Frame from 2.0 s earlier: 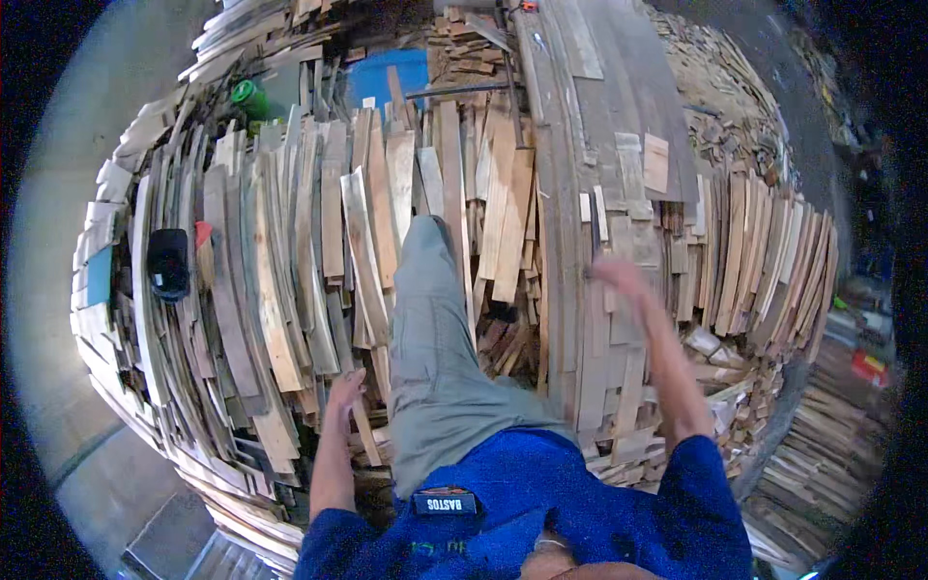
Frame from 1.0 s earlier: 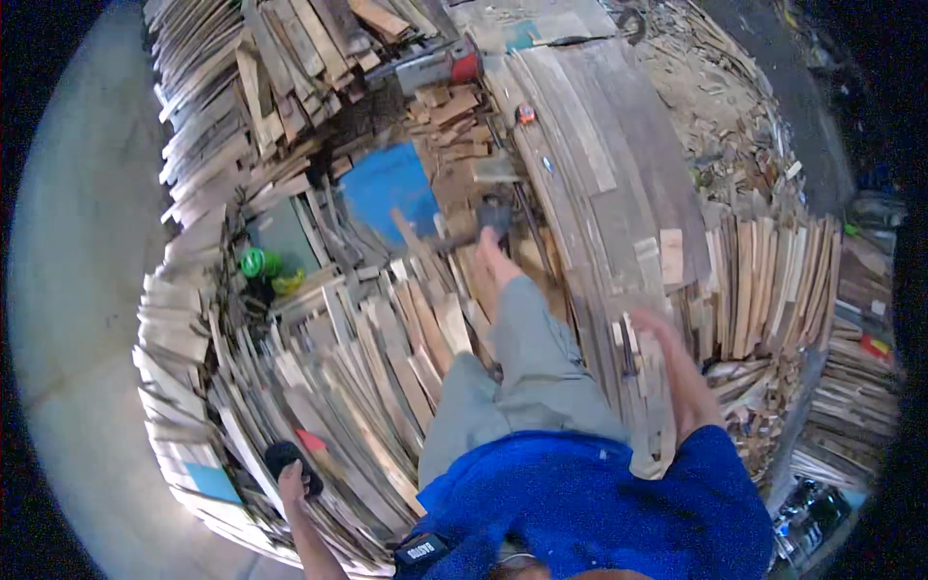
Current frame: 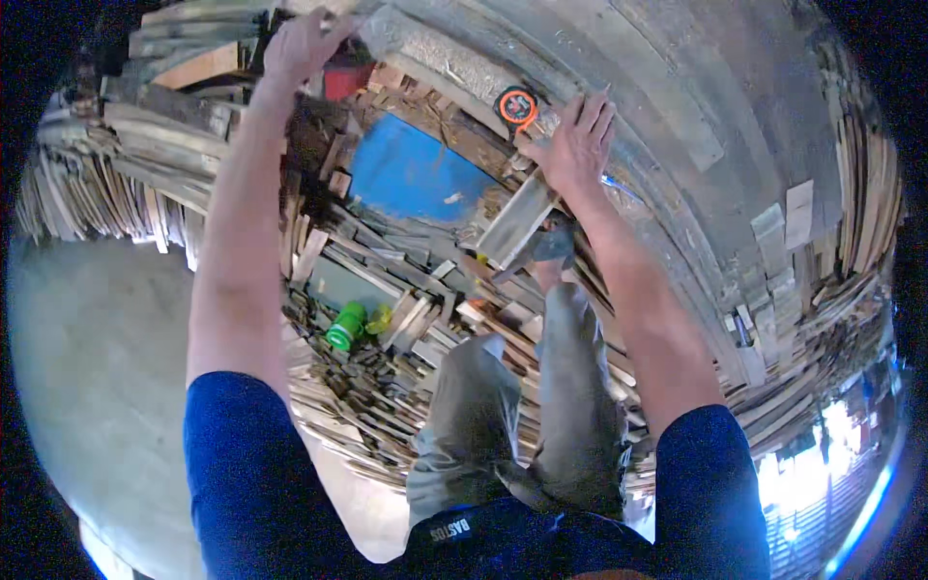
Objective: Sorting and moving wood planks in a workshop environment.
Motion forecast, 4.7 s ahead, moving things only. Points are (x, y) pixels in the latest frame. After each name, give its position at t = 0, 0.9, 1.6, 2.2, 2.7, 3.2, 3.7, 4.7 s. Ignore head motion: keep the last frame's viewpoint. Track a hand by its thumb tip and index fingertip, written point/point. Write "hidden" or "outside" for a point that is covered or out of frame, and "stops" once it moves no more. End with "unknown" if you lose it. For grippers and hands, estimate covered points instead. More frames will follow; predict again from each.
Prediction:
long thin wooden slat: (535, 272) (535, 272) (535, 272) (535, 272) (553, 298) (560, 283) (564, 336) (579, 372)
left hand: (353, 30)/(324, 14) outside outside outside outside outside outside outside
right hand: (525, 141)/(583, 95) (724, 190)/(749, 185) (471, 227)/(468, 230) (473, 217)/(471, 221) (477, 245)/(470, 233) (501, 246)/(497, 237) (500, 290)/(505, 272) (505, 311)/(502, 284)

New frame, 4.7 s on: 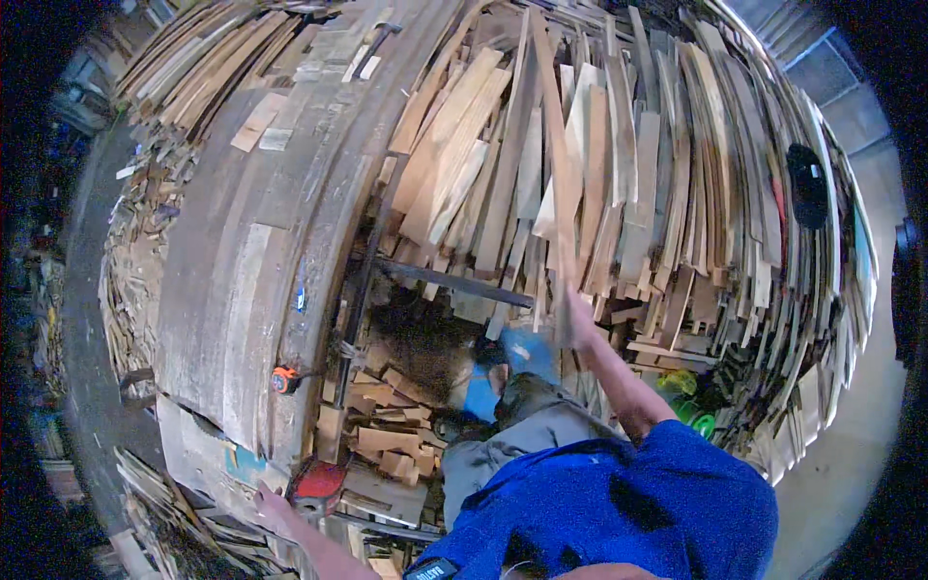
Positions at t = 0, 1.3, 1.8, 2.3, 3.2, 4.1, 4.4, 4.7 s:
long thin wooden slat: (558, 152) (394, 197) (147, 418) outside hidden hidden hidden hidden
left hand: (258, 481)/(260, 486) (266, 466)/(269, 466) (146, 460)/(161, 432) outside/(238, 576) unknown
right hand: (572, 283)/(553, 300) (545, 349)/(543, 344) (371, 363)/(377, 352) (381, 310)/(381, 303) outside (395, 428)/(401, 405) (387, 327)/(397, 316) (400, 277)/(415, 271)

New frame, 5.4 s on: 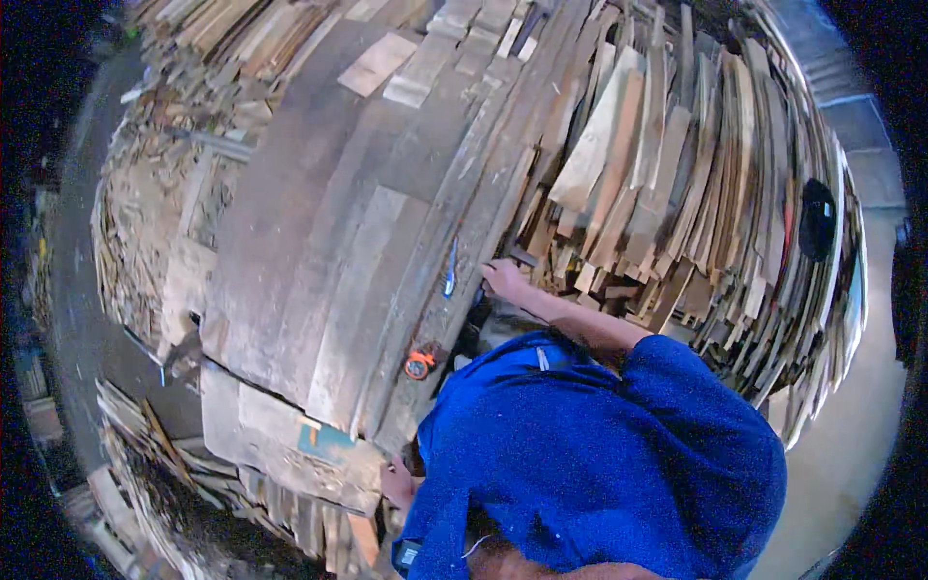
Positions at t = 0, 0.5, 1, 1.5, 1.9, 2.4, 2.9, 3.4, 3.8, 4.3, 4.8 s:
short weathered grey board: hidden hidden hidden hidden hidden hidden hidden (394, 259) (413, 268) (580, 276) hidden
left hand: (394, 456)/(389, 464) (375, 456)/(370, 459) (323, 433)/(319, 441) (270, 417)/(262, 426) (255, 415)/(251, 424) (250, 418)/(252, 425) (256, 410)/(254, 419) (258, 414)/(257, 422) (256, 418)/(246, 420) (256, 404)/(249, 413) (315, 384)/(319, 387)
right hand: (479, 268)/(484, 279) (465, 261)/(473, 271) (477, 340)/(487, 342) (510, 345)/(514, 342) (520, 395)/(522, 385) (528, 417)/(532, 413) (390, 274)/(394, 263) (393, 268)/(396, 263) (418, 258)/(421, 257) (685, 309)/(673, 288) (646, 242)/(642, 233)

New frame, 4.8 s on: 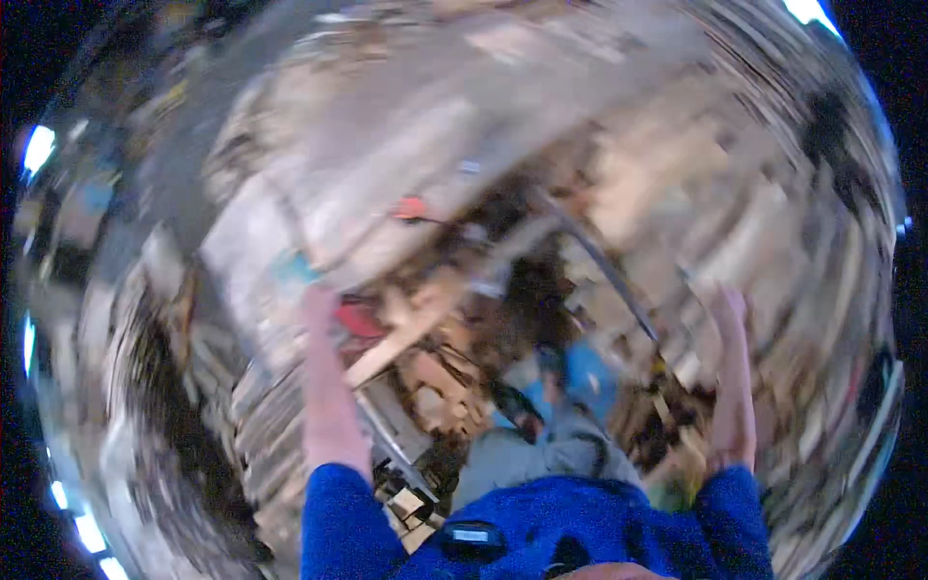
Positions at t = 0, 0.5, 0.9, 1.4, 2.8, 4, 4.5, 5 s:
tan plank with grey patch: hidden outside outside outside outside (393, 556) (381, 507) (377, 492)
left hand: (329, 293)/(330, 300) (360, 330)/(351, 337) (361, 355)/(343, 354) (326, 385)/(325, 384) outside (399, 521)/(426, 499) unknown
right hand: (714, 288)/(711, 281) (556, 374)/(555, 366) (537, 290)/(538, 289) (338, 326)/(337, 309) (321, 381)/(334, 353) (386, 475)/(389, 453) (450, 403)/(470, 373) (449, 394)/(471, 370)

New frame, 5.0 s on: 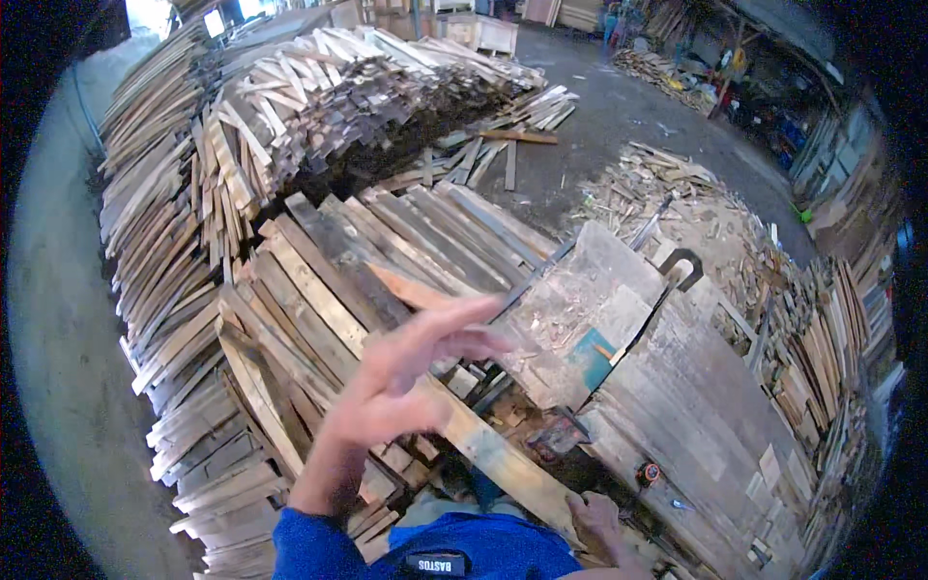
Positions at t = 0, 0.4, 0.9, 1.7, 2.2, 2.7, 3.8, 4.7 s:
tan plank with grey patch: (471, 439) (408, 365) (347, 345) (347, 345) (347, 345) (347, 345) hidden hidden
wide grey-beige plank: (302, 309) (302, 309) (302, 309) (314, 346) (320, 343) (302, 339) (616, 467) (759, 465)
left hand: (457, 402)/(488, 299) (379, 451)/(383, 457) (380, 418)/(389, 428) (366, 402)/(375, 403) (368, 399)/(381, 405) (379, 423)/(385, 432) (489, 397)/(486, 381) (694, 442)/(679, 423)
right hand: (572, 499)/(583, 507) (500, 428)/(512, 436) (408, 432)/(409, 431) (523, 506)/(526, 512) (529, 509)/(533, 514) (495, 449)/(499, 452) (590, 484)/(598, 492) (710, 473)/(720, 468)

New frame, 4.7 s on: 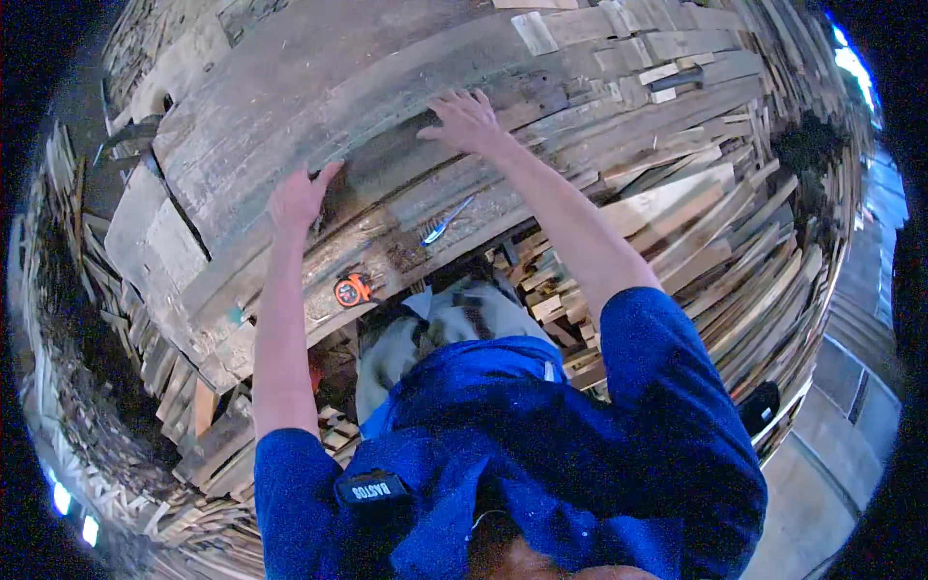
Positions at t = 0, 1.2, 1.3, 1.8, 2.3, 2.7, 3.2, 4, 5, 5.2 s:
wide grey-beige plank: (370, 167) (314, 199) (333, 194) (372, 172) (375, 162) (328, 147) (324, 133) (310, 132) (365, 204) (346, 218)
left hand: (339, 166)/(306, 180) (367, 191)/(337, 174) (359, 194)/(329, 177) (345, 185)/(315, 165) (346, 179)/(309, 159) (331, 174)/(291, 157) (326, 169)/(289, 151) (326, 170)/(288, 155) (366, 188)/(323, 169) (375, 191)/(333, 175)
right hand: (420, 132)/(431, 100) (436, 156)/(444, 122) (420, 151)/(436, 120) (405, 137)/(428, 110) (414, 134)/(439, 107) (400, 329)/(399, 320) (454, 239)/(454, 239) (453, 236)/(452, 234) (456, 163)/(463, 144) (451, 142)/(467, 112)

